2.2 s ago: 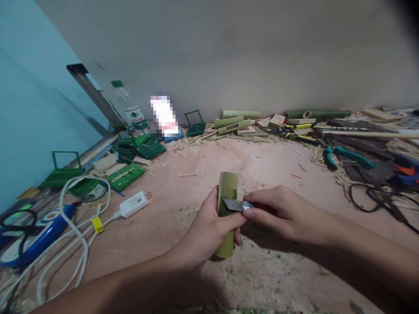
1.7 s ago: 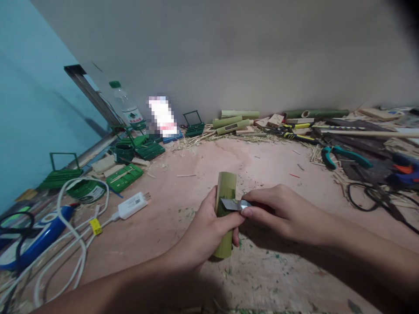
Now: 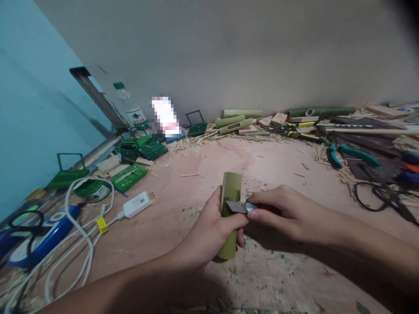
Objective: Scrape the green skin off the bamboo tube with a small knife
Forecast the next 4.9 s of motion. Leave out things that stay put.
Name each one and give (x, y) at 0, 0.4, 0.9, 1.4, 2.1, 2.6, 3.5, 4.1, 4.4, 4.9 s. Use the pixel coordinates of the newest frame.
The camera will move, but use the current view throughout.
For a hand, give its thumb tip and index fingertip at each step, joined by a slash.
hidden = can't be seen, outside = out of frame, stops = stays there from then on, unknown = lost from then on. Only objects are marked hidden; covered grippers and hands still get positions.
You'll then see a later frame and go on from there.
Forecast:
short green bamboo tube: (230, 215) (230, 214) (239, 227) (230, 214) (231, 215) (239, 226) (232, 216) (232, 217) (232, 215) (235, 219)
small utility knife: (252, 208) (251, 206) (263, 176) (255, 197) (251, 208) (261, 179) (253, 207) (252, 209) (251, 207) (262, 176)
left hand: (254, 220)/(243, 202) (254, 215)/(242, 201) (265, 230)/(252, 206) (253, 215)/(241, 199) (255, 217)/(243, 200) (265, 231)/(252, 208) (256, 220)/(244, 199) (259, 219)/(245, 202) (256, 215)/(243, 199) (259, 220)/(243, 200)
right hand: (247, 214)/(260, 225) (248, 210)/(259, 221) (256, 179)/(260, 191) (250, 201)/(252, 214) (247, 214)/(257, 225) (255, 182)/(258, 194) (247, 212)/(257, 222) (247, 216)/(256, 224) (246, 210)/(257, 220) (255, 179)/(262, 191)

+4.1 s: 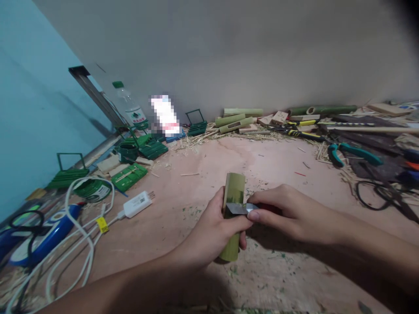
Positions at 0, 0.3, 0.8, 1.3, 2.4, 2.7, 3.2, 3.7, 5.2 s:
small utility knife: (253, 208) (252, 206) (262, 175) (259, 188) (252, 206) (256, 190) (260, 180) (253, 208) (259, 183)
left hand: (259, 219)/(245, 201) (257, 215)/(243, 199) (260, 219)/(244, 199) (254, 204)/(247, 200) (256, 219)/(245, 202) (260, 222)/(246, 206) (261, 220)/(246, 203) (260, 221)/(245, 202) (262, 218)/(245, 205)
right hand: (248, 215)/(257, 224) (246, 209)/(258, 220) (255, 178)/(262, 191) (252, 192)/(251, 202) (246, 212)/(257, 222) (252, 192)/(254, 203) (255, 184)/(256, 196) (247, 214)/(262, 226) (254, 187)/(256, 199)

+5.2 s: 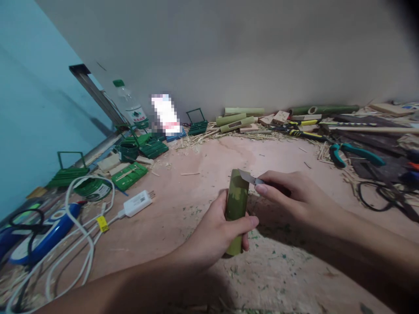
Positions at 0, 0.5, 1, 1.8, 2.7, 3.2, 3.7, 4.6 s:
small utility knife: (261, 183) (253, 207) (252, 206) (251, 204) (254, 208) (255, 202) (263, 180) (257, 210)
left hand: (263, 218)/(246, 205) (259, 217)/(246, 204) (258, 218)/(245, 204) (256, 215)/(245, 201) (261, 223)/(249, 205) (261, 220)/(249, 201) (266, 228)/(254, 209) (264, 222)/(250, 205)
right hand: (255, 187)/(257, 199) (247, 213)/(257, 224) (246, 212)/(257, 221) (247, 208)/(257, 218) (247, 216)/(257, 224) (251, 207)/(255, 216) (259, 181)/(261, 193) (252, 219)/(261, 230)

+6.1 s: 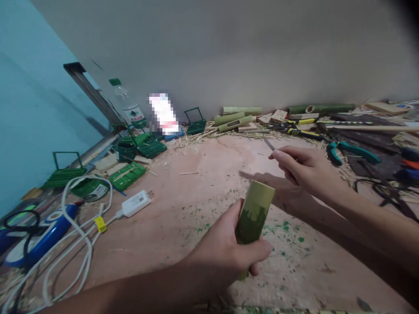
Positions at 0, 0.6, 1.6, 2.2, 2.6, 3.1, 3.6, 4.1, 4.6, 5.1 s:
short green bamboo tube: (251, 229) (232, 207) (235, 210) (239, 216) (234, 208) (236, 210) (234, 208) (241, 217) (235, 210) (235, 209)
small utility knife: (278, 154) (264, 180) (255, 198) (268, 164) (256, 196) (253, 206) (252, 202) (267, 165) (253, 203) (252, 200)
left hand: (274, 247)/(262, 222) (258, 212)/(244, 199) (257, 216)/(247, 199) (261, 227)/(252, 207) (255, 216)/(245, 199) (257, 219)/(247, 202) (255, 216)/(245, 200) (264, 226)/(252, 206) (257, 218)/(245, 200) (256, 216)/(245, 198)
right hand: (272, 153)/(273, 167) (257, 184)/(256, 195) (250, 202)/(253, 214) (262, 167)/(270, 182) (251, 200)/(255, 212) (250, 213)/(260, 224) (248, 208)/(260, 220) (262, 162)/(267, 181) (246, 208)/(255, 220) (249, 206)/(254, 217)

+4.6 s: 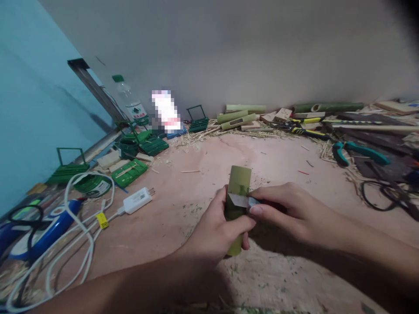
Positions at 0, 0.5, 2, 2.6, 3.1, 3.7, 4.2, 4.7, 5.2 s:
small utility knife: (255, 203) (254, 200) (257, 204) (255, 204) (253, 199) (271, 167) (257, 203) (256, 203) (257, 197)
right hand: (248, 208)/(257, 221) (251, 206)/(255, 217) (252, 211)/(258, 220) (251, 210)/(262, 221) (250, 205)/(255, 214) (262, 169)/(267, 182) (253, 209)/(257, 216) (252, 210)/(259, 219) (253, 202)/(256, 211)

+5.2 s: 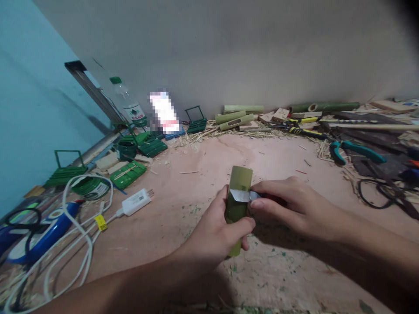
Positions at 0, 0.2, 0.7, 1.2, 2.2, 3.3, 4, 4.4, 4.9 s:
short green bamboo tube: (237, 210) (245, 218) (234, 206) (238, 208) (240, 214) (238, 208) (238, 208) (241, 213) (238, 209)
small utility knife: (255, 197) (273, 161) (260, 185) (255, 200) (264, 175) (254, 202) (255, 192) (266, 171) (259, 191)
left hand: (257, 220)/(247, 200) (266, 236)/(257, 211) (253, 211)/(237, 198) (257, 216)/(245, 200) (261, 224)/(250, 203) (258, 210)/(249, 198) (258, 216)/(247, 195) (263, 222)/(252, 205) (258, 217)/(248, 196)
right hand: (252, 202)/(254, 211) (267, 162)/(270, 177) (254, 188)/(256, 199) (250, 204)/(260, 217) (259, 178)/(260, 188) (250, 208)/(257, 216) (252, 198)/(256, 208) (260, 172)/(263, 185) (254, 196)/(252, 204)

